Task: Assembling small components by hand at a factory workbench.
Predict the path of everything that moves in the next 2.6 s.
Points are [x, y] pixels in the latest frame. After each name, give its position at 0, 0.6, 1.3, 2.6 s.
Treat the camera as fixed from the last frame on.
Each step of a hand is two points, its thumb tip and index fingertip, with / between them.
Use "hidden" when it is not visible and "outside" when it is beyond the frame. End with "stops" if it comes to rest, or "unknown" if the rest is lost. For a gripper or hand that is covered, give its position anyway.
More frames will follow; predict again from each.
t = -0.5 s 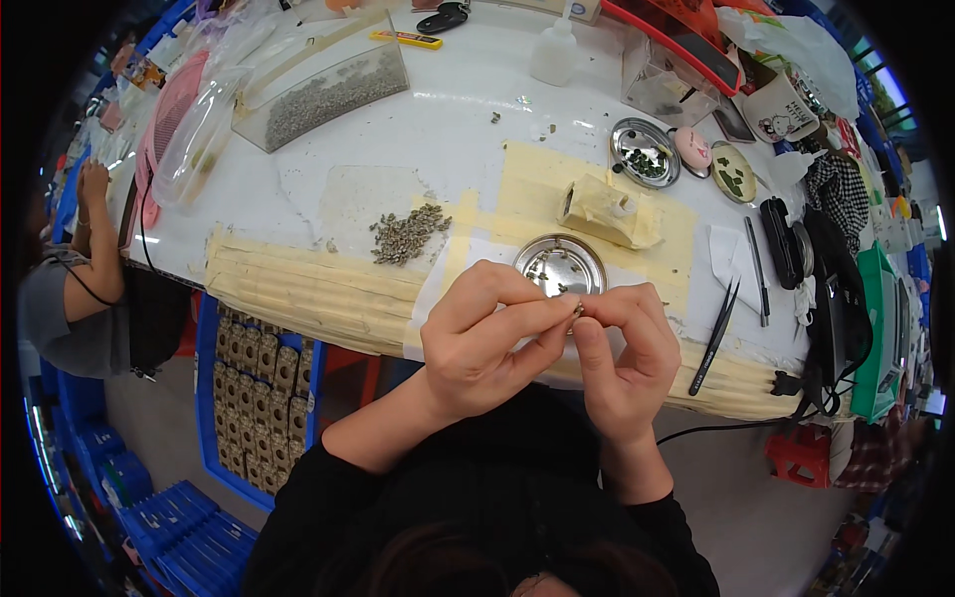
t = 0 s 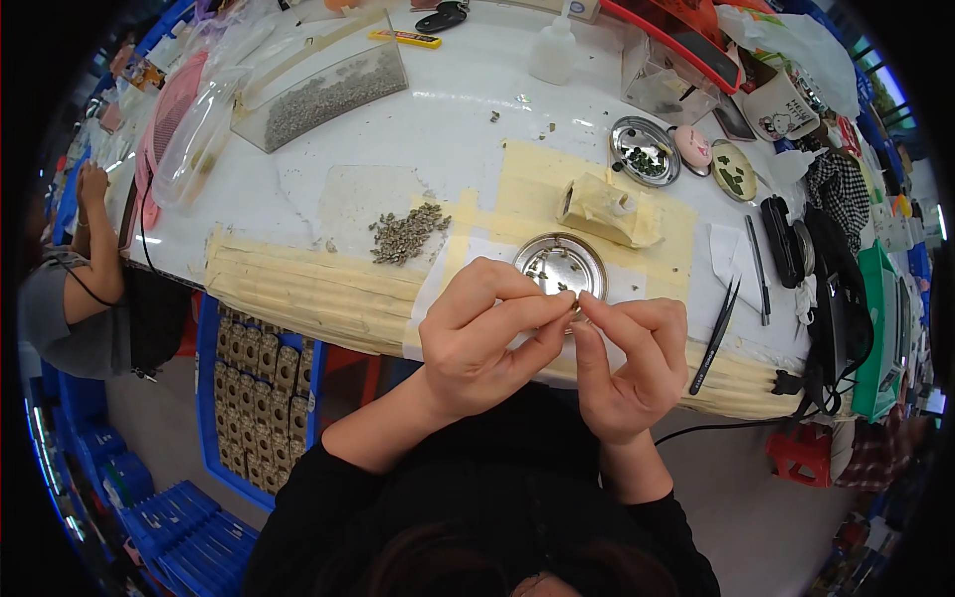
small metal jewelry component: [575, 304] [567, 294] [561, 286] hidden
left hand: [555, 314]/[569, 294] [546, 303]/[557, 286] [544, 297]/[551, 282] [434, 230]/[425, 223]
right hand: [565, 325]/[583, 298] [602, 316]/[614, 293] [600, 309]/[605, 282] [621, 304]/[621, 282]

